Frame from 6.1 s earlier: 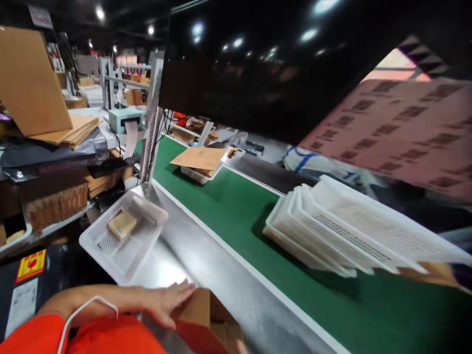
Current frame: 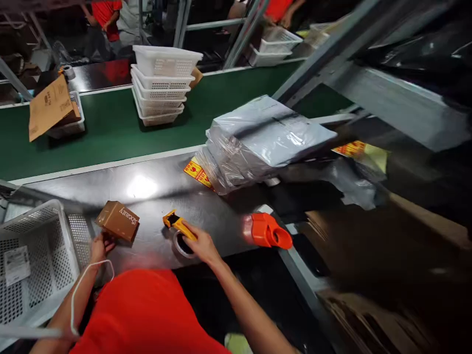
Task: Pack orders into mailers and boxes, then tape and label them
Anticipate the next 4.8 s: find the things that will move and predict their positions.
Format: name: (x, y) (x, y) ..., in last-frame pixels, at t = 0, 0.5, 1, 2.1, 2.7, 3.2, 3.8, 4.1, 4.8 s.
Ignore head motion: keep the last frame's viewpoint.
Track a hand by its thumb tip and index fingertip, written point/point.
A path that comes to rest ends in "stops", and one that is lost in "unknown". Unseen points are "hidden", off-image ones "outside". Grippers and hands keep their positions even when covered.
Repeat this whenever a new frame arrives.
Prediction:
small brown cardboard box: (119, 222) (105, 225) (124, 228) (101, 252) stops
white shipping label: (16, 265) (16, 265) (44, 260) (92, 293) (102, 285) (100, 297) (100, 300) (101, 305) (92, 310)
left hand: (104, 229)/(109, 233) (92, 227)/(85, 219) (62, 263)/(63, 252) (102, 252)/(106, 247) (110, 255)/(113, 255) (108, 262)/(110, 260) (108, 269)/(111, 264) (107, 272)/(112, 268) unknown
right hand: (183, 235)/(180, 221) (148, 215)/(149, 201) (136, 237)/(133, 222) (104, 249)/(101, 246) (110, 255)/(106, 256) (110, 259)/(105, 260) (111, 263)/(108, 262) (114, 266)/(111, 266) (134, 255)/(135, 257)

